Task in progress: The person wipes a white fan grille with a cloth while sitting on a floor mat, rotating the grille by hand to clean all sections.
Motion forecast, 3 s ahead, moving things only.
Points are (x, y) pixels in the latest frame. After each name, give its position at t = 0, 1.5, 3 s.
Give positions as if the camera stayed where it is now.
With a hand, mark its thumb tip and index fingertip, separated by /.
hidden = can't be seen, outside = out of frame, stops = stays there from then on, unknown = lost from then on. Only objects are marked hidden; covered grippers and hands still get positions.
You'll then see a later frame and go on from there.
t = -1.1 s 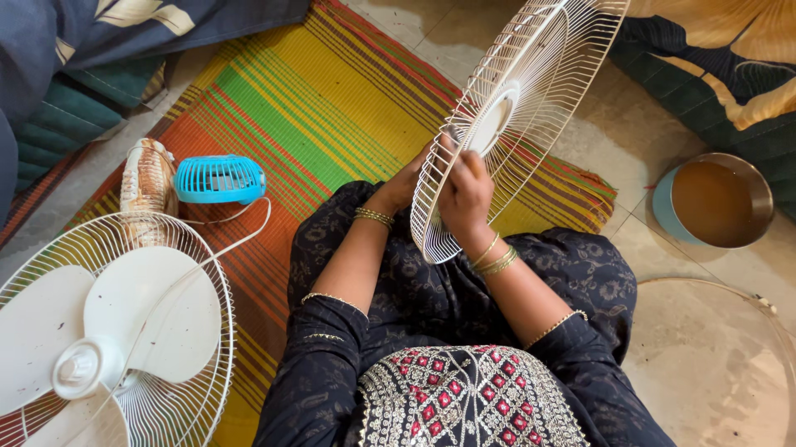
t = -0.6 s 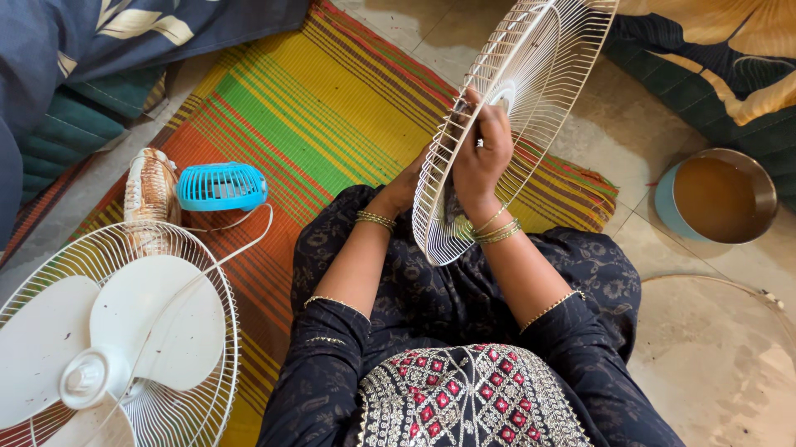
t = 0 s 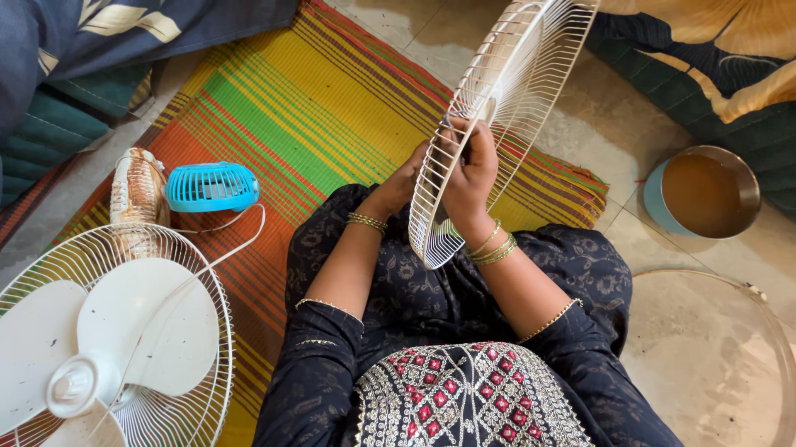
white wire fan grille: (498, 109) (472, 113) (441, 132)
grey cleaning cloth: hidden (439, 194) (491, 184)
left hand: (423, 166)/(444, 138) (412, 168)/(417, 157) (403, 155)/(411, 140)
right hand: (448, 132)/(452, 123) (418, 219)/(407, 204) (517, 150)/(504, 140)

